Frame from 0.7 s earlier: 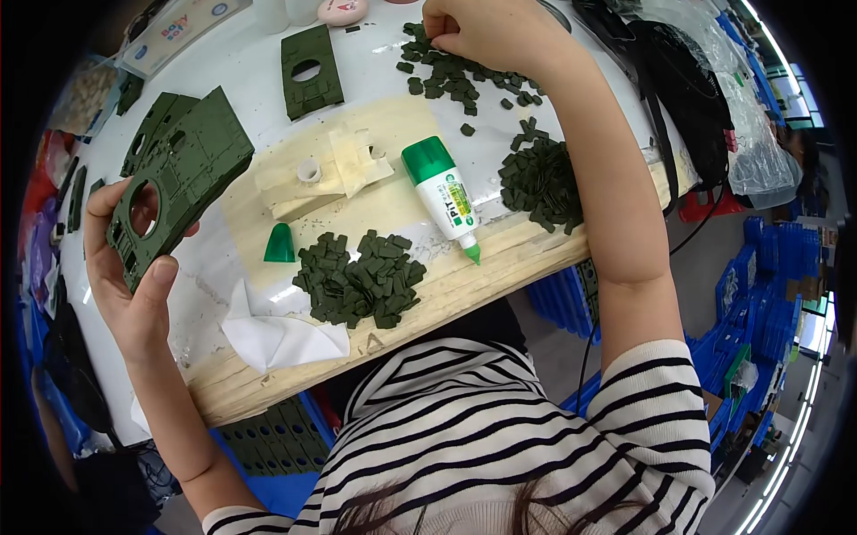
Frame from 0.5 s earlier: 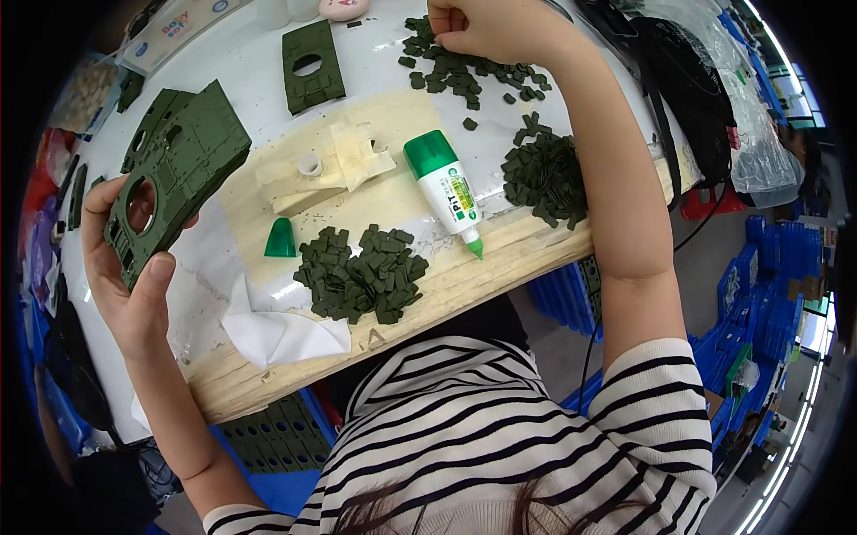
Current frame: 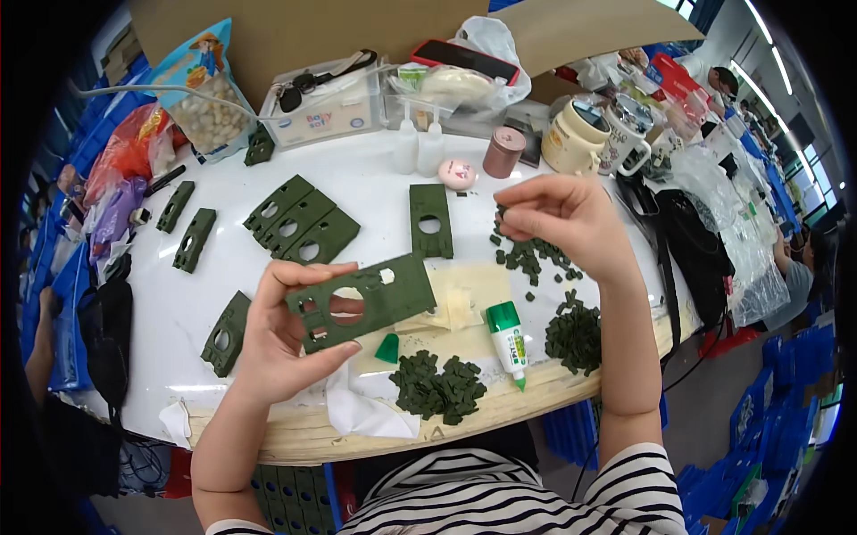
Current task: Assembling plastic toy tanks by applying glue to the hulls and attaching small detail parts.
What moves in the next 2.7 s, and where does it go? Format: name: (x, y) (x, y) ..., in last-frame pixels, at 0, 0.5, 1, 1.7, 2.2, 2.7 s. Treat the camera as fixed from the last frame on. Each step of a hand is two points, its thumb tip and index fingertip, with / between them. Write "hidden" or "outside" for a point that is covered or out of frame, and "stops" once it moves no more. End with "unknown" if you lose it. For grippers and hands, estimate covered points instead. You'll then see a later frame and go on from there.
green toy tank hull: (364, 302) (372, 301) (381, 308) (397, 331) stops
small green plastic hatch part: (501, 217) (465, 273) (465, 278) (444, 301) (437, 305) hidden
left hand: (353, 350)/(325, 278) (368, 348)/(339, 282) (373, 359)/(346, 289) (399, 371)/(368, 315) (403, 370)/(372, 318) (404, 370)/(374, 322)
right hand: (513, 216)/(502, 205) (476, 278)/(459, 259) (478, 281)/(477, 265) (457, 307)/(445, 289) (451, 314)/(453, 302) (446, 316)/(449, 309)

